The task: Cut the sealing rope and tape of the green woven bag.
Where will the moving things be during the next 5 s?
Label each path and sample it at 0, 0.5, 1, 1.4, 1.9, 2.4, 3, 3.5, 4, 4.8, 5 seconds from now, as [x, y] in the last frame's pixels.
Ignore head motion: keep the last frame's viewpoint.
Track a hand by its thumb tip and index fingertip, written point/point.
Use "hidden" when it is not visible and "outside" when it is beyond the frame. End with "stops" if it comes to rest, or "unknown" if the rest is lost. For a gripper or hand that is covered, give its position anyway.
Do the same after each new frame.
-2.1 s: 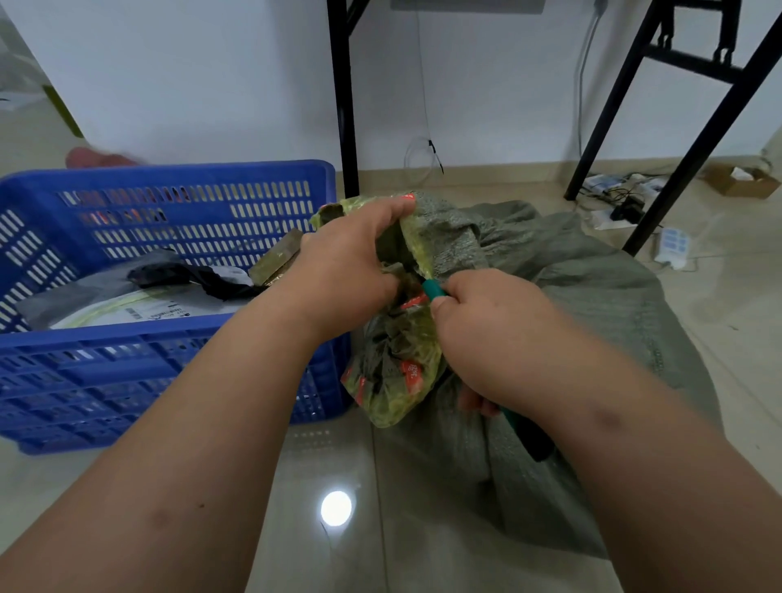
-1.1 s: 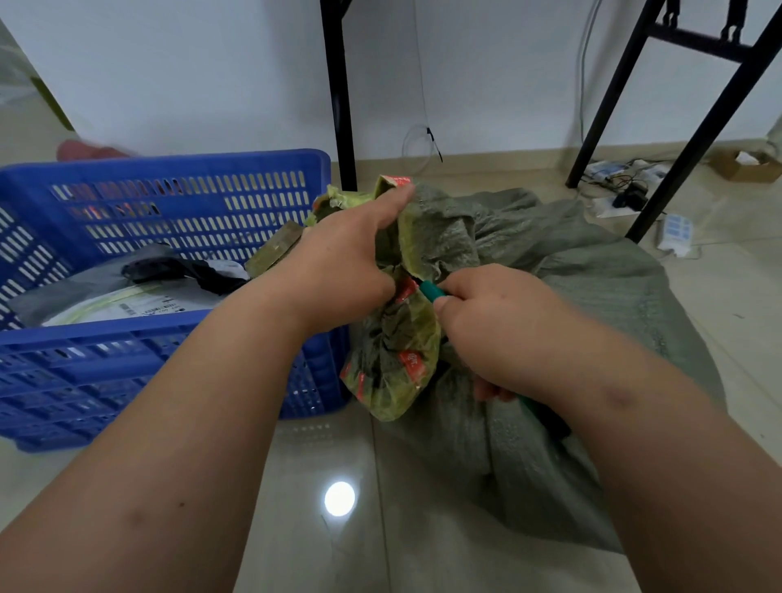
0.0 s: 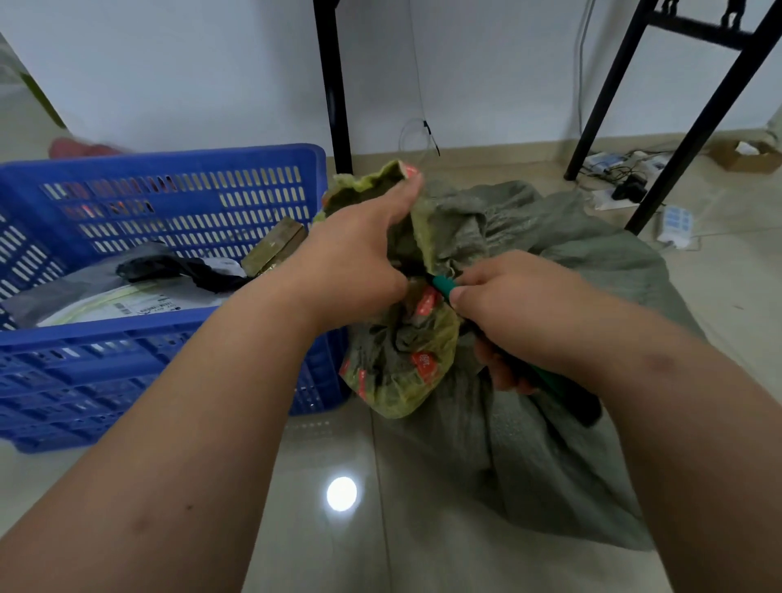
green woven bag: [483, 401] [477, 397] [479, 392] [490, 366] [498, 411] [497, 363] [500, 358] [483, 378] [479, 390] [480, 416] [471, 402]
green utility knife: [508, 348] [523, 364] [530, 365] [518, 294] [481, 314] [512, 237] [530, 250] [519, 330] [497, 330] [488, 355] [496, 351]
left hand: [407, 282]/[422, 165] [373, 279]/[393, 170] [350, 271]/[375, 165] [356, 275]/[410, 173] [381, 220]/[392, 187] [423, 215]/[434, 203] [444, 285]/[459, 232] [407, 279]/[420, 191] [409, 281]/[427, 184] [398, 276]/[422, 180] [394, 280]/[411, 177]
right hand: [470, 300]/[462, 335] [470, 319]/[476, 362] [482, 336]/[479, 370] [486, 235]/[477, 253] [423, 286]/[453, 265] [468, 246]/[498, 197] [484, 248]/[522, 200] [459, 288]/[464, 294] [438, 289]/[444, 291] [443, 314]/[434, 319] [453, 311]/[448, 317]

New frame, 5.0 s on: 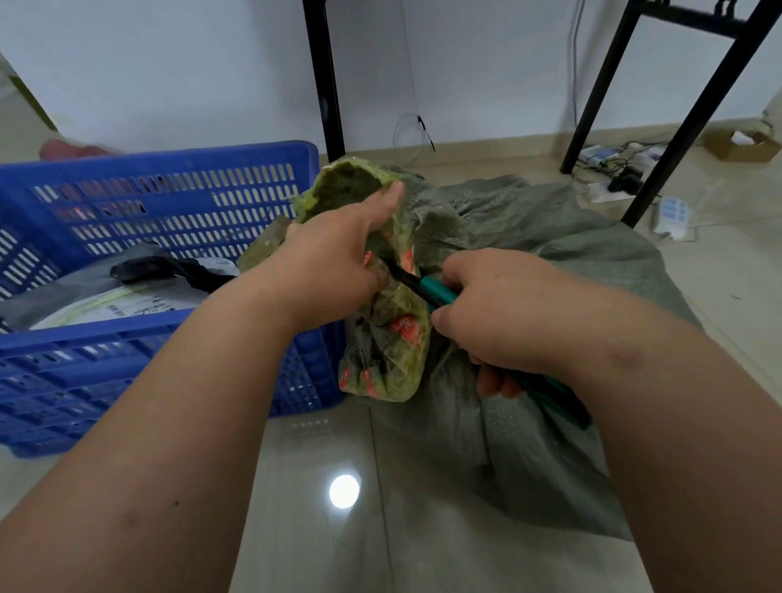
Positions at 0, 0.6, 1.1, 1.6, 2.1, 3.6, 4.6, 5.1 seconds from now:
green woven bag: [467, 397] [463, 404] [474, 388] [487, 357] [476, 409] [495, 368] [479, 373] [510, 378]
green utility knife: [491, 345] [482, 350] [522, 376] [568, 357] [464, 290] [539, 246] [500, 260] [493, 263]
left hand: [387, 276]/[402, 171] [382, 273]/[408, 170] [336, 243]/[331, 134] [329, 247]/[348, 150] [396, 256]/[426, 143] [416, 234]/[386, 195] [392, 256]/[370, 206] [446, 284]/[421, 236]
right hand: [447, 305]/[442, 311] [437, 315]/[432, 316] [474, 340]/[471, 349] [522, 361]/[518, 361] [403, 292]/[421, 265] [482, 220]/[511, 208] [456, 258]/[493, 230] [450, 275]/[481, 233]

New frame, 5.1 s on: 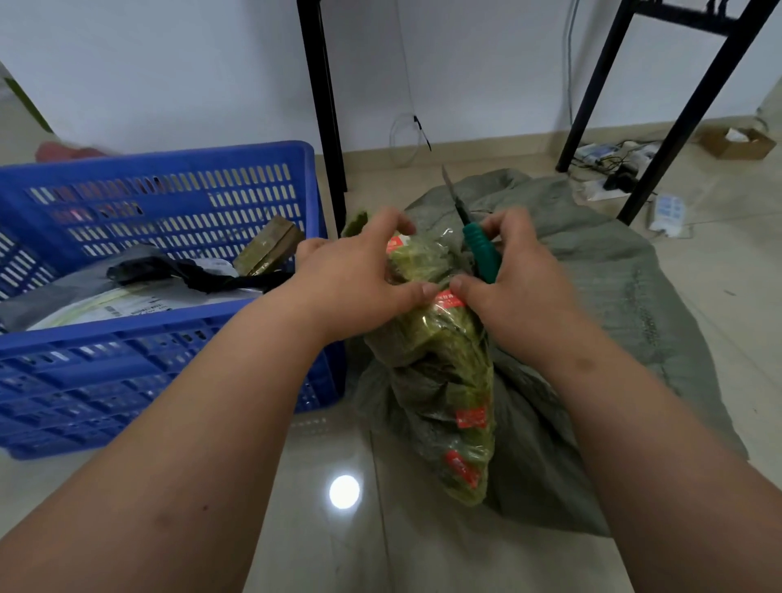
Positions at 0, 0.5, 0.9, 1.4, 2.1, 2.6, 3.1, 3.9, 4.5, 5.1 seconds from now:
green woven bag: [503, 373] [504, 347] [500, 379] [502, 393] [499, 377] [502, 384] [480, 370] [502, 342] [494, 391] [512, 364]
green utility knife: [486, 259] [554, 291] [528, 337] [503, 340] [512, 327] [483, 320] [524, 356] [552, 293] [504, 271] [507, 251]
left hand: [440, 280]/[415, 233] [417, 295]/[419, 231] [403, 285]/[409, 211] [385, 267]/[418, 197] [346, 252]/[389, 152] [372, 262]/[418, 164] [337, 247]/[383, 148] [324, 266]/[342, 166] [327, 244]/[323, 188] [458, 269]/[431, 292]
right hand: [444, 272]/[474, 229] [487, 254]/[502, 232] [460, 295]/[461, 293] [439, 293]/[442, 293] [442, 283]/[448, 281] [425, 285]/[430, 283] [461, 315]/[463, 316] [502, 274]/[485, 265] [454, 266]/[477, 238] [465, 252]/[485, 215]

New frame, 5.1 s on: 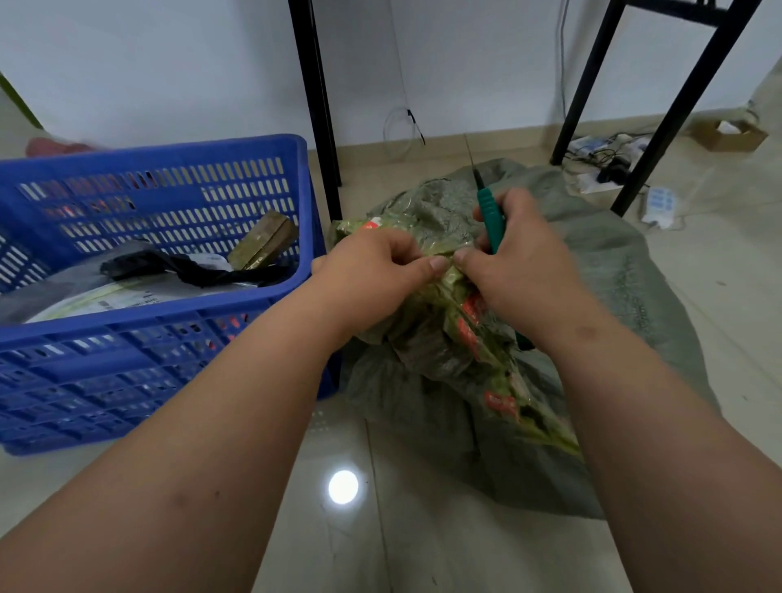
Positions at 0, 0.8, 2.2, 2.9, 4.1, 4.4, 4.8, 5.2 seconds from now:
green woven bag: [501, 348] [514, 335] [495, 364] [505, 332] [503, 341] [505, 346] [511, 336] [506, 355]
green utility knife: [496, 238] [578, 302] [531, 331] [603, 258] [506, 236] [503, 242] [554, 296] [532, 306]
left hand: [448, 256]/[422, 280] [410, 273]/[424, 207] [365, 257]/[383, 186] [366, 255]/[385, 196] [453, 276]/[436, 205] [448, 279]/[459, 225] [420, 269]/[403, 224] [384, 251]/[396, 202]
right hand: [455, 240]/[474, 203] [492, 269]/[498, 254] [474, 310]/[475, 302] [541, 253]/[521, 257] [472, 239]/[486, 219] [460, 249]/[477, 225] [485, 283]/[484, 252] [470, 286]/[467, 277]

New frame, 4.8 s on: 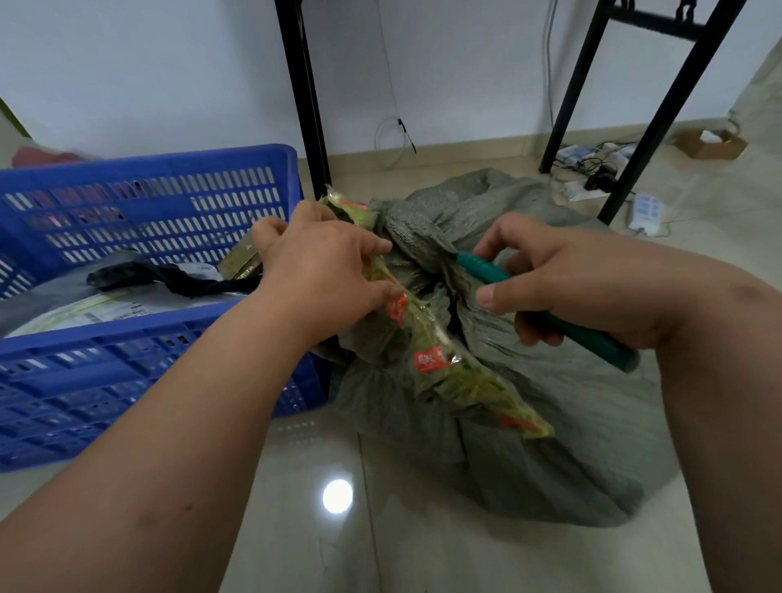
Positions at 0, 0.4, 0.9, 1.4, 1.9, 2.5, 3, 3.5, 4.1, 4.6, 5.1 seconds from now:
green woven bag: [499, 346] [493, 365] [483, 367] [475, 376] [476, 374] [487, 364] [487, 352] [479, 356] [477, 351] [481, 358] [492, 359]
green utility knife: [538, 308] [517, 318] [501, 325] [488, 336] [492, 336] [512, 321] [538, 305] [526, 316] [531, 336] [518, 321] [544, 320]
left hand: [408, 280]/[391, 235] [371, 263]/[383, 214] [364, 268]/[395, 197] [348, 273]/[369, 190] [355, 275]/[371, 183] [345, 283]/[364, 184] [339, 286]/[376, 179] [346, 281]/[379, 171] [312, 291]/[362, 209] [427, 300]/[419, 253] [383, 289]/[433, 240]
right hand: [470, 295]/[469, 264] [455, 298]/[453, 289] [444, 297]/[438, 294] [453, 316]/[447, 318] [466, 318]/[455, 323] [465, 310]/[459, 303] [484, 299]/[478, 288] [489, 303]/[471, 298] [502, 327]/[492, 322] [469, 306]/[468, 296] [496, 322]/[491, 312]

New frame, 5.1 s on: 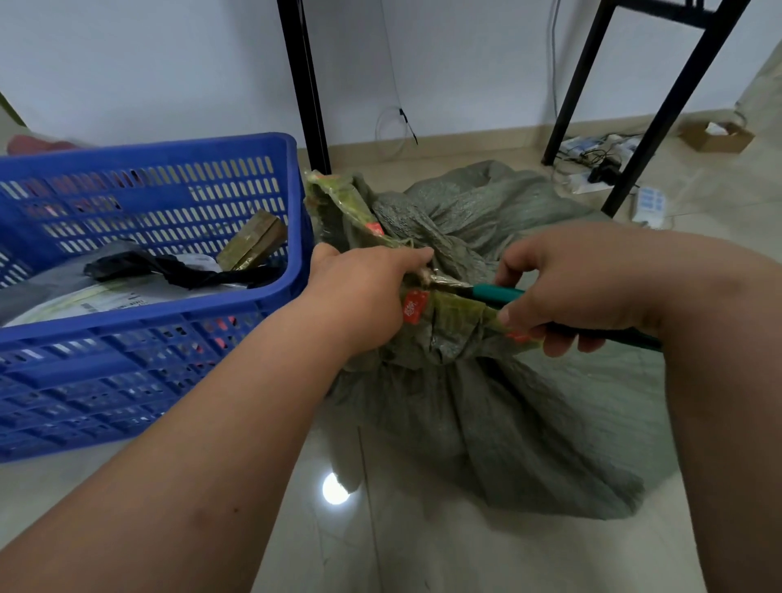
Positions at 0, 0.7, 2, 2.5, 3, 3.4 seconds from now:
green woven bag: [495, 352] [484, 354] [498, 345] [476, 366] [488, 340] [501, 338]
green utility knife: [550, 312] [501, 311] [580, 302] [486, 305] [509, 251] [528, 237]
left hand: [384, 279]/[435, 230] [408, 287]/[437, 223] [337, 282]/[372, 206] [363, 263]/[342, 162] [435, 232]/[413, 198] [451, 246]/[444, 239]
right hand: [500, 314]/[495, 303] [461, 304]/[442, 295] [534, 303]/[508, 296] [427, 309]/[438, 307] [457, 252]/[464, 244] [473, 241]/[484, 231]

